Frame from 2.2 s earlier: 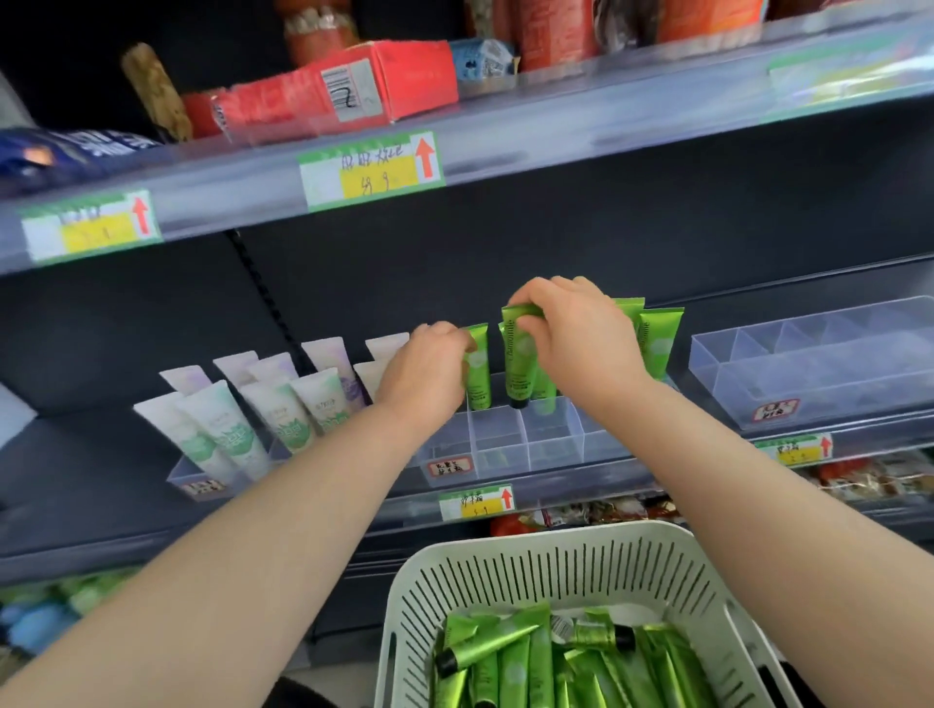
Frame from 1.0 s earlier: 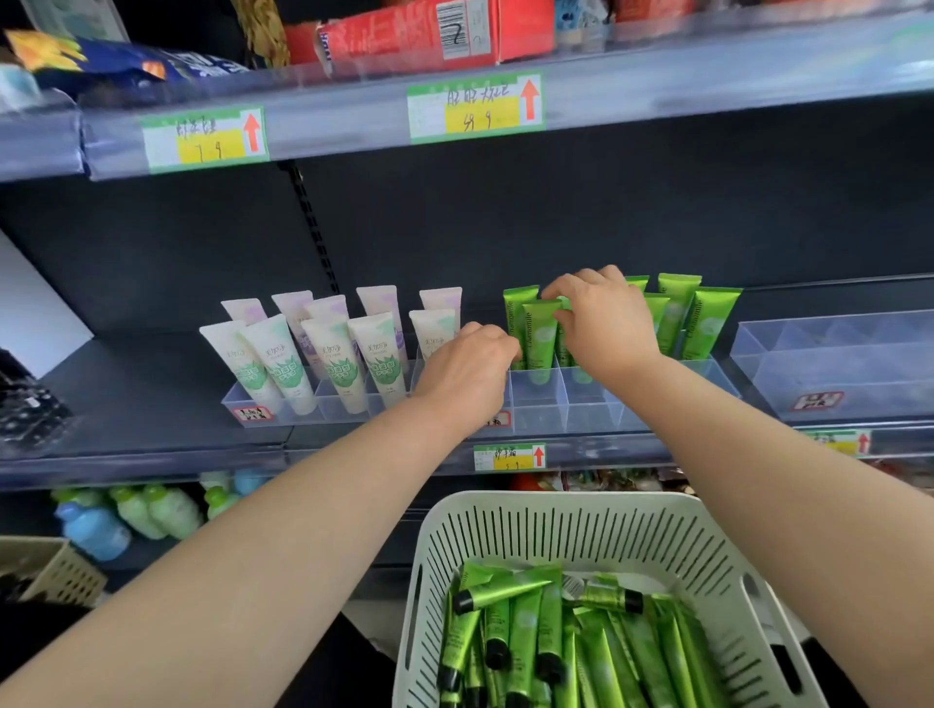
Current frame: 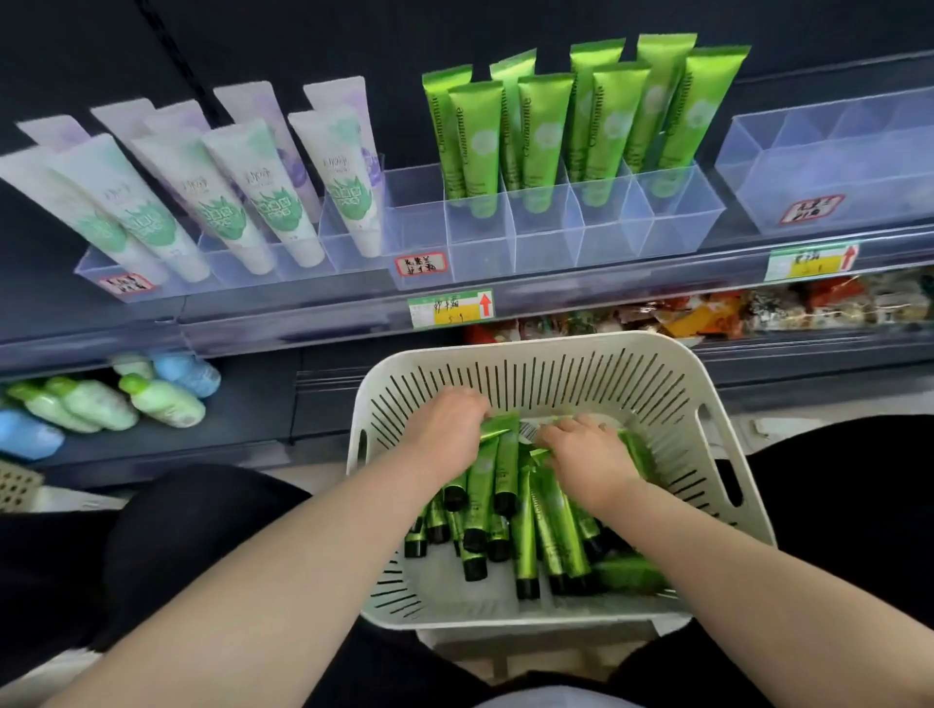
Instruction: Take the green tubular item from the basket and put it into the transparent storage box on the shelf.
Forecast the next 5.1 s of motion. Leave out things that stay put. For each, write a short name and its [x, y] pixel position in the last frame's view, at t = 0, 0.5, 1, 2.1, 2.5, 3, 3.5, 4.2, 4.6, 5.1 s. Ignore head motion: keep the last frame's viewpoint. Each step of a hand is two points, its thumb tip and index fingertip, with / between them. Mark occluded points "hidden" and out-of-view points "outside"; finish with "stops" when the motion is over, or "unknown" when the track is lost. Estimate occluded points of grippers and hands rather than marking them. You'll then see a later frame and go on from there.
green tube with black cap: [489, 434] [480, 434] [498, 453] [501, 348] [415, 147] [404, 112] [397, 137] [370, 99] stops
green tube with black cap: [562, 518] [563, 502] [563, 470] [583, 368] [545, 184] [514, 144] [495, 129] [411, 152] [407, 166] [405, 164]
left hand: [470, 424]/[490, 411] [452, 433]/[473, 420] [489, 453]/[474, 442] [510, 323]/[512, 300] [383, 82]/[403, 62] [384, 53]/[391, 46] [371, 60]/[389, 33] [316, 203]/[328, 166] [336, 221]/[346, 181] [415, 272]/[420, 239]
right hand: [559, 457]/[536, 433] [576, 463]/[550, 439] [564, 424]/[556, 418] [590, 312]/[574, 306] [548, 79]/[521, 77] [512, 44]/[493, 45] [493, 26]/[473, 30] [387, 74]/[375, 75] [393, 80]/[378, 78] [472, 212]/[457, 205]

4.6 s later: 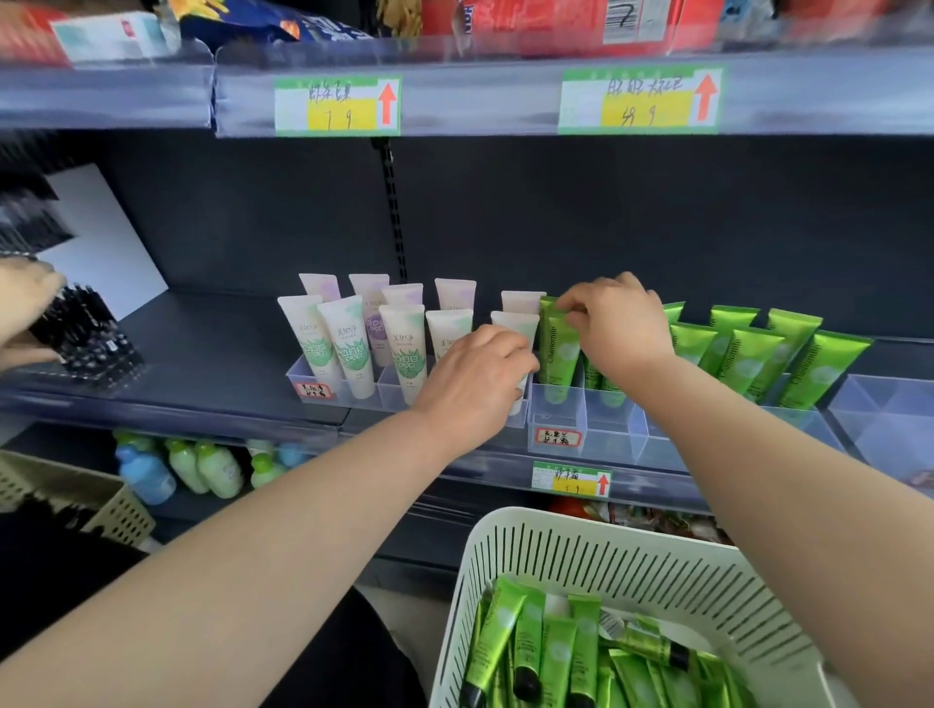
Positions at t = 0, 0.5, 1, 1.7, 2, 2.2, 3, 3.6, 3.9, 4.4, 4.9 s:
green tube with black cap: hidden hidden hidden [553, 682] [553, 682] [553, 682] [553, 682] outside outside [614, 600] [732, 466]
green tube with black cap: hidden hidden hidden hidden hidden hidden [630, 695] outside [637, 700] [702, 610] [858, 418]
left hand: [508, 393]/[526, 367] [566, 450]/[574, 424] [567, 599]/[580, 574] [547, 628]/[552, 598] [545, 620]/[550, 595] [544, 626]/[552, 599] [545, 631]/[555, 611] [570, 683]/[561, 627] [586, 678]/[573, 645] [621, 546]/[627, 549] [750, 403]/[758, 404]
right hand: [576, 306]/[562, 300] [626, 415]/[611, 405] [650, 619]/[634, 607] [577, 671]/[602, 633] outside/[620, 645] [604, 658]/[603, 621] [624, 651]/[637, 641] [634, 656]/[626, 626] [636, 645]/[629, 630] [729, 582]/[714, 560] outside/[906, 361]

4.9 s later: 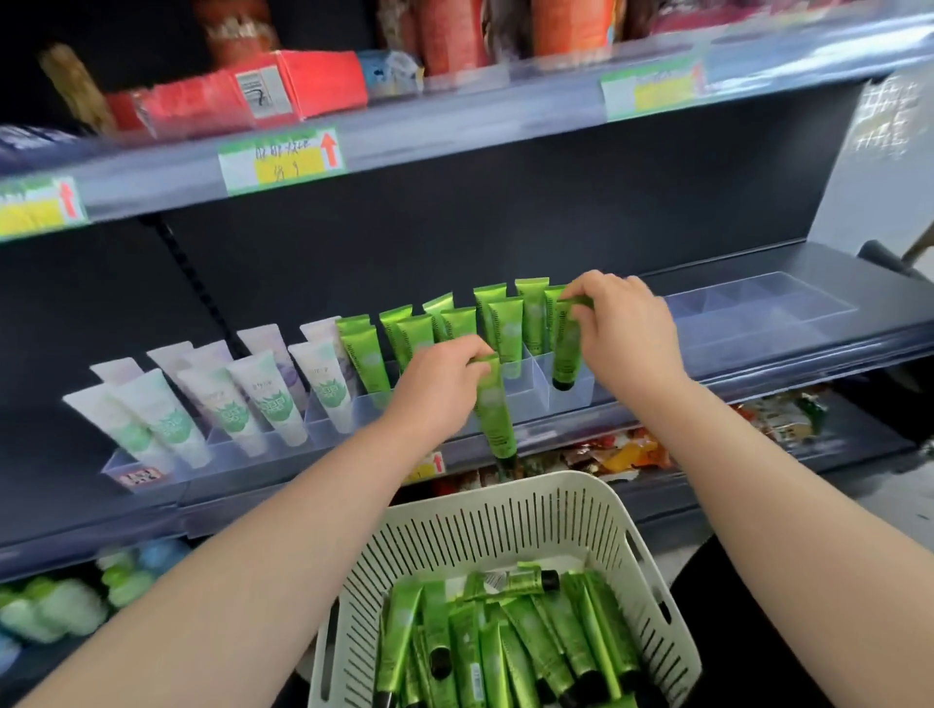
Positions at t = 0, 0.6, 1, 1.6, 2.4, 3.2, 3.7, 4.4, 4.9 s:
green tube with black cap: [493, 409] [544, 315] [550, 333] stops
green tube with black cap: hidden hidden hidden hidden hidden [433, 622] [435, 620] [479, 614] [457, 593]
green tube with black cap: hidden hidden hidden hidden [500, 691] [500, 691] [501, 629] [519, 590] [521, 574]
left hand: [483, 356]/[494, 355] [533, 265]/[540, 259] [545, 284]/[557, 280] [524, 312]/[536, 300] [452, 543]/[462, 533] [428, 608]/[435, 585] [433, 604]/[434, 591] [474, 641]/[459, 610] [473, 570]/[463, 580]
right hand: [582, 303]/[567, 294] [589, 319]/[570, 309] [600, 317]/[581, 297] [577, 329]/[567, 318] [542, 547]/[519, 534] [499, 638]/[482, 609] [505, 580]/[491, 568] [514, 556]/[499, 548] [523, 541]/[508, 536]

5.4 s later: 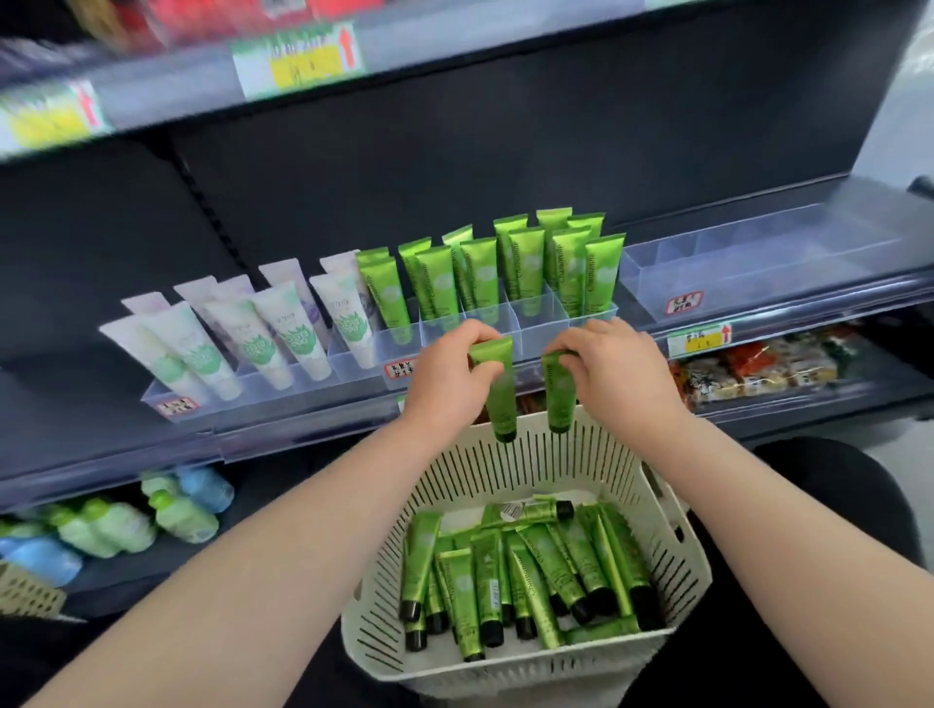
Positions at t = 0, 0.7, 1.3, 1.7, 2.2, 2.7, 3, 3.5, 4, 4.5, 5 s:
green tube with black cap: [498, 388] [532, 278] [524, 282] stops
green tube with black cap: [559, 391] [599, 322] [566, 278] [544, 289] [547, 291] [552, 285] stops
green tube with black cap: hidden hidden hidden hidden hidden [554, 568] [554, 568] [554, 568] [537, 549] [517, 521] [519, 543]
left hand: [499, 363]/[503, 344] [525, 246]/[531, 231] [497, 268]/[514, 249] [488, 296]/[506, 283] [486, 316]/[504, 300] [464, 419]/[484, 405] [458, 488]/[474, 471] [454, 530]/[462, 511] [452, 526]/[460, 508] [440, 571]/[461, 536] [470, 570]/[464, 553]
right hand: [567, 351]/[549, 345] [610, 278]/[592, 272] [582, 224]/[563, 218] [553, 246]/[533, 235] [556, 255]/[534, 238] [548, 400]/[522, 384] [553, 471]/[522, 458] [546, 513]/[506, 499] [531, 524]/[518, 502] [511, 503]/[510, 504] [496, 524]/[502, 511]

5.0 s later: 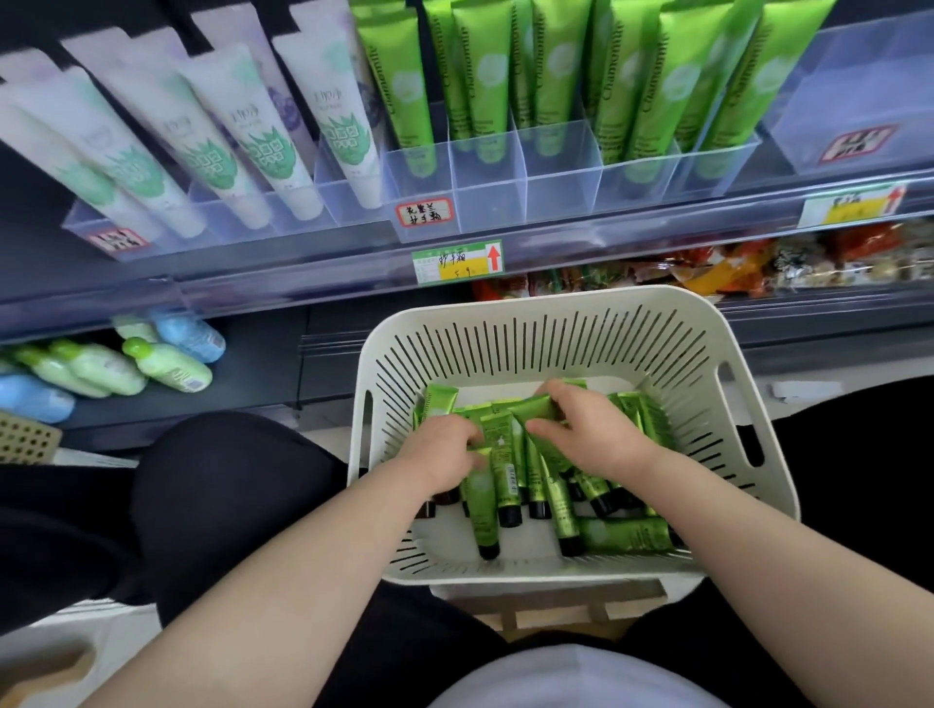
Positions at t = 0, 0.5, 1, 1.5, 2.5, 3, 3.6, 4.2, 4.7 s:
green tube with black cap: [480, 501] [496, 412] [587, 79] [563, 91] [538, 86] stops
green tube with black cap: [552, 442] [568, 408] [678, 217] [671, 179] [566, 92] [568, 122] [573, 108] stops
left hand: [488, 457]/[481, 436] [497, 348]/[500, 345] outside [538, 29]/[575, 1] [473, 183]/[512, 178] [474, 210]/[504, 203] [466, 352]/[498, 338] [483, 423]/[501, 408] [470, 428]/[499, 415]
right hand: [526, 419]/[533, 404] [564, 366]/[558, 348] [695, 142]/[674, 116] [696, 106]/[675, 80] [580, 6]/outside [598, 53]/[576, 8] [577, 312]/[551, 269] [589, 418]/[560, 390] [580, 416]/[552, 394]

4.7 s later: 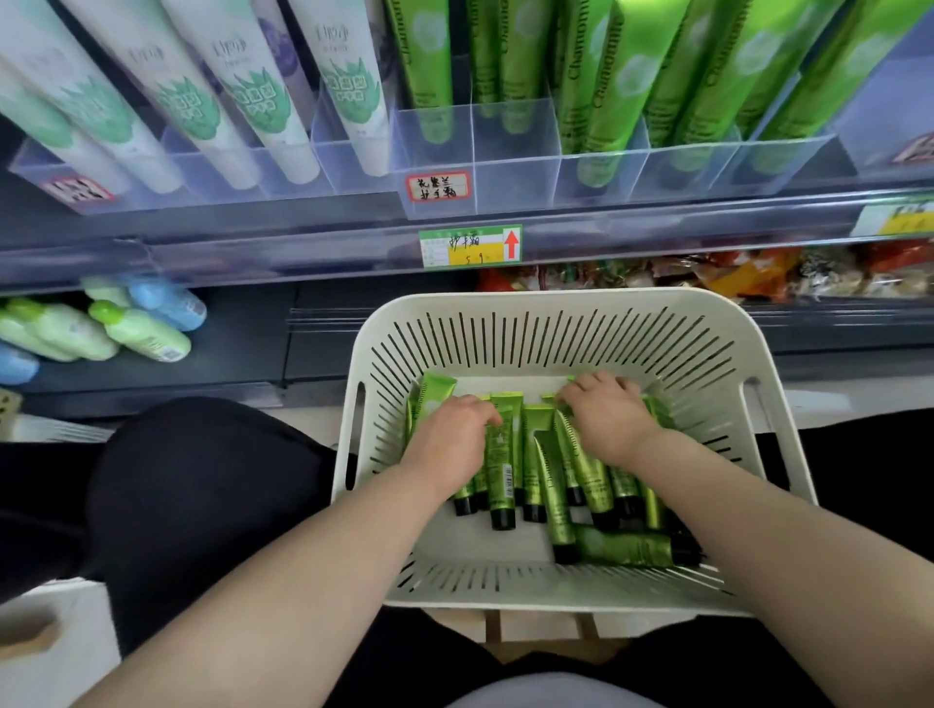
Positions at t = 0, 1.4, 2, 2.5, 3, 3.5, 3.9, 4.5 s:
green tube with black cap: [553, 496] [568, 505] [565, 493] [586, 276] [525, 20] [508, 57] [489, 51] [489, 51]
green tube with black cap: [587, 467] [624, 446] [621, 435] [661, 285] [645, 182] [615, 157] [537, 40] [529, 102]
left hand: [468, 425]/[499, 413] [580, 439]/[562, 429] [554, 437]/[552, 439] [545, 204]/[565, 188] outside outside [414, 59]/[451, 26] [424, 134]/[461, 101]
right hand: [585, 419]/[556, 393] [627, 406]/[616, 393] [628, 403]/[618, 385] [707, 246]/[680, 226] [711, 72]/[677, 48] [670, 29]/[639, 9] outside outside

